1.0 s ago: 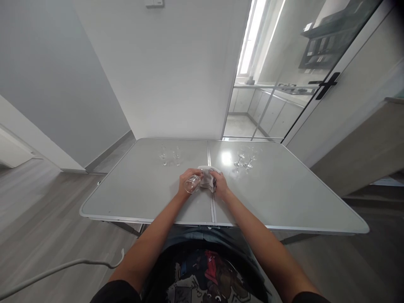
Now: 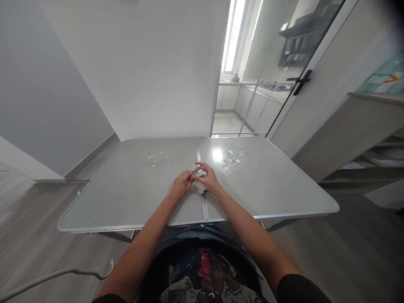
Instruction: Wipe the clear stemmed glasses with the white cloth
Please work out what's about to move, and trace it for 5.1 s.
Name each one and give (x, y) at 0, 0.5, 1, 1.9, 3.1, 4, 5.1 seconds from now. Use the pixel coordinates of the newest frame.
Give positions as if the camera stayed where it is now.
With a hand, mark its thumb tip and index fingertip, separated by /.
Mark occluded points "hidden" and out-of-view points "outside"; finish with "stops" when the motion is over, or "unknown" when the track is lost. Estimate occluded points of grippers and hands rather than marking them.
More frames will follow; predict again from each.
white cloth: (201, 183) (219, 168) (238, 168) (253, 164) hidden (200, 165) (198, 170)
clear stemmed glass: (197, 169) (212, 162) (232, 159) (252, 156) (247, 153) stops
clear stemmed glass: (165, 157) (165, 157) (165, 157) (165, 157) (165, 157) (172, 154) (194, 172)
left hand: (194, 177)/(196, 174) (189, 171)/(187, 167) (190, 173)/(189, 169) (190, 173)/(189, 170) (174, 172)/(171, 168) (175, 158)/(173, 155) (193, 178)/(192, 170)
right hand: (193, 176)/(195, 164) (210, 165)/(214, 156) (233, 160)/(239, 153) (249, 153)/(256, 149) unknown

